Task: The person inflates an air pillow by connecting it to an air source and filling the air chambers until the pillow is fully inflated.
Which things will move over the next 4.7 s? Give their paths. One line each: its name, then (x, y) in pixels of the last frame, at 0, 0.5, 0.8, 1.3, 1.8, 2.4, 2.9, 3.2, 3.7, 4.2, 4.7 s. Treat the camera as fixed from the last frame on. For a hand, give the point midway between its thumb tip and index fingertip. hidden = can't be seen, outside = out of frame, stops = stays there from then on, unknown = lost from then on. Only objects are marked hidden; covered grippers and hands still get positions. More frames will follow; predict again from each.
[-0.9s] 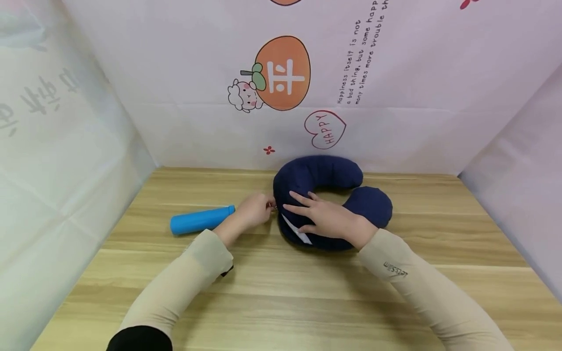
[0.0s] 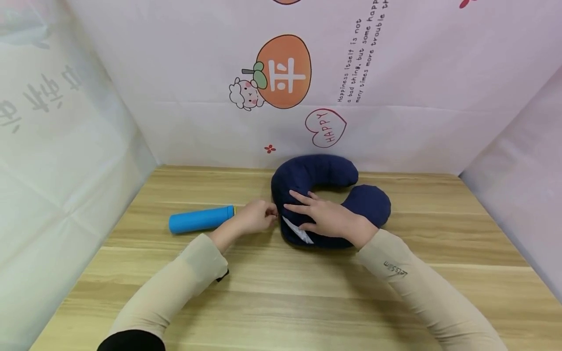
navy U-shaped neck pillow: (292, 187) (304, 187) stops
left hand: (281, 219) (287, 215) (291, 218) (294, 228) (288, 230) (296, 238) (296, 238) (298, 240) (293, 241) (287, 235) (288, 233)
right hand: (298, 219) (309, 214) (311, 213) (309, 217) (318, 223) (319, 223) (322, 222) (320, 221) (318, 223) (347, 229) (342, 229)

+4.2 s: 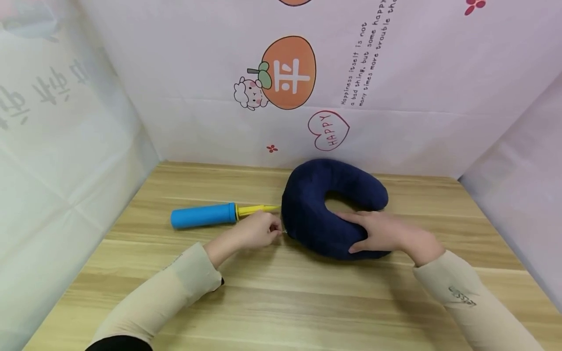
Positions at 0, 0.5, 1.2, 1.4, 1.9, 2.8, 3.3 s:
left hand: (286, 236) (287, 234) (288, 239) (286, 236) (276, 222) (316, 219) (310, 218)
right hand: (347, 232) (342, 231) (338, 229) (332, 230) (318, 228) (353, 193) (359, 200)

